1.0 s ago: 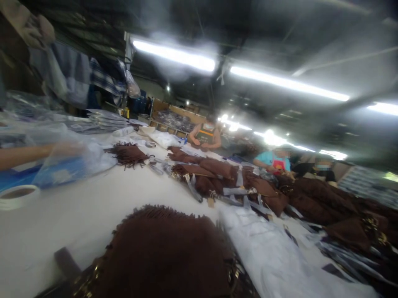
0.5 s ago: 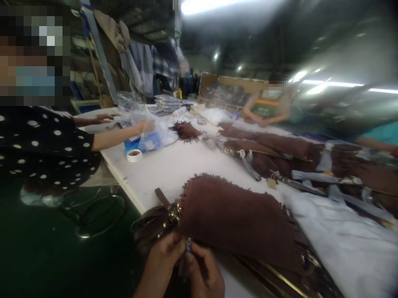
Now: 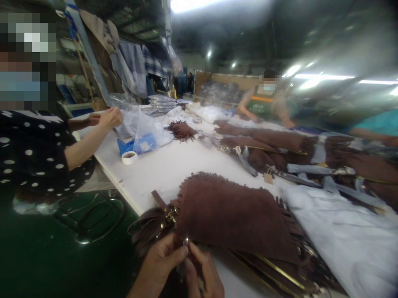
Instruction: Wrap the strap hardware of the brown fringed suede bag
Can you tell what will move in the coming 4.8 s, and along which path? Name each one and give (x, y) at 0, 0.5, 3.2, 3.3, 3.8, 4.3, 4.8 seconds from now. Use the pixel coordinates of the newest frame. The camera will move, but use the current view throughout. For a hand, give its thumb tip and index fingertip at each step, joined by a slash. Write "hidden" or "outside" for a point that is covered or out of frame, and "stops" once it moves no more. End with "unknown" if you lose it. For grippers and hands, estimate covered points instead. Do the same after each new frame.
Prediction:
brown fringed suede bag: (234, 219) (233, 218) (235, 211) (235, 209) (238, 213) stops
small clear plastic sleeve: (185, 255) (186, 260) (178, 266) (180, 261) (178, 264) (177, 265) (184, 265)
left hand: (188, 249)/(191, 237) (189, 247)/(194, 236) (176, 273)/(186, 280) (177, 274)/(184, 281) (176, 273)/(179, 291) (175, 273)/(178, 290) (181, 258)/(185, 273)
right hand: (194, 259)/(193, 247) (195, 247)/(191, 248) unknown

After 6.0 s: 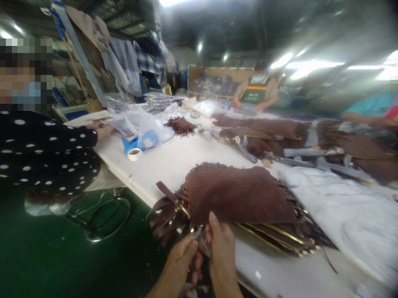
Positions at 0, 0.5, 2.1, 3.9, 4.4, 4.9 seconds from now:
left hand: (198, 239)/(203, 251) (194, 257)/(198, 269) unknown
right hand: (213, 213)/(211, 234) (213, 212)/(212, 232) (315, 249)/(302, 257) outside outside outside

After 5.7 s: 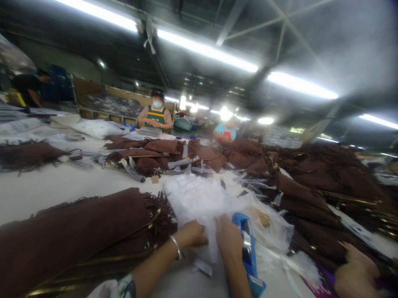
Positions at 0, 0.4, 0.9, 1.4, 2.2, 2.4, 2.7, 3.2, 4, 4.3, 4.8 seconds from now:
brown fringed suede bag: (78, 233) (78, 233) (78, 233) (78, 233) (78, 233) (78, 233) (78, 233) (65, 234) outside outside (6, 259)
long clear plastic sleeve: (211, 240) (213, 258) outside outside hidden hidden hidden hidden hidden hidden hidden
right hand: (220, 219)/(219, 226) (214, 233)/(216, 245) outside outside outside outside outside outside unknown

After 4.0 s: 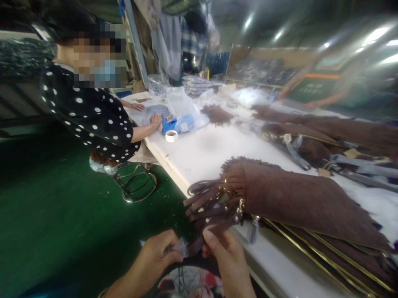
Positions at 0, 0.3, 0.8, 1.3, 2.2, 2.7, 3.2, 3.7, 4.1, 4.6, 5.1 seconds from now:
brown fringed suede bag: (298, 203) (301, 205) (302, 204) (303, 203) (300, 197) (298, 195) (303, 199) (307, 200) (308, 200) (304, 201) (307, 198)
long clear plastic sleeve: (178, 248) (179, 249) (183, 254) (189, 267) (208, 256) (208, 266) (210, 270) (216, 267) (214, 272) (210, 252) (217, 238)
left hand: (180, 251)/(174, 255) (183, 253)/(176, 258) (187, 254)/(187, 258) (198, 253)/(203, 251) (213, 228)/(218, 240) (218, 229)/(222, 237) (230, 235)/(229, 239) (231, 236)/(233, 239) (216, 255)/(221, 245) (215, 255)/(214, 269) (219, 241)/(219, 254)
right hand: (208, 232)/(207, 233) (206, 229)/(205, 233) (207, 232)/(206, 235) (209, 234)/(209, 236) (233, 217)/(227, 222) (232, 233)/(227, 228) (214, 273)/(208, 281) (212, 267)/(209, 257) (221, 249)/(217, 257) (239, 213)/(230, 209) (235, 212)/(226, 211)

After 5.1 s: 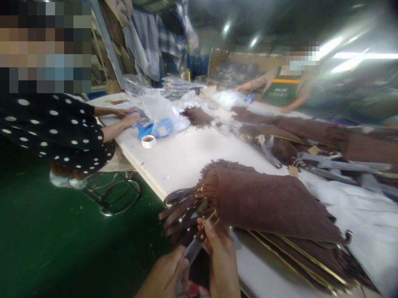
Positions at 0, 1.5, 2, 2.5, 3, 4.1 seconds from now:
long clear plastic sleeve: (191, 253) (208, 230) (210, 227) (209, 231) (206, 240) (207, 249)
left hand: (191, 259)/(193, 271) (210, 227)/(218, 239) (210, 223)/(220, 230) (212, 223)/(216, 235) (211, 227)/(213, 221) (208, 230)/(206, 236)
right hand: (208, 223)/(201, 221) (221, 230)/(213, 239) unknown

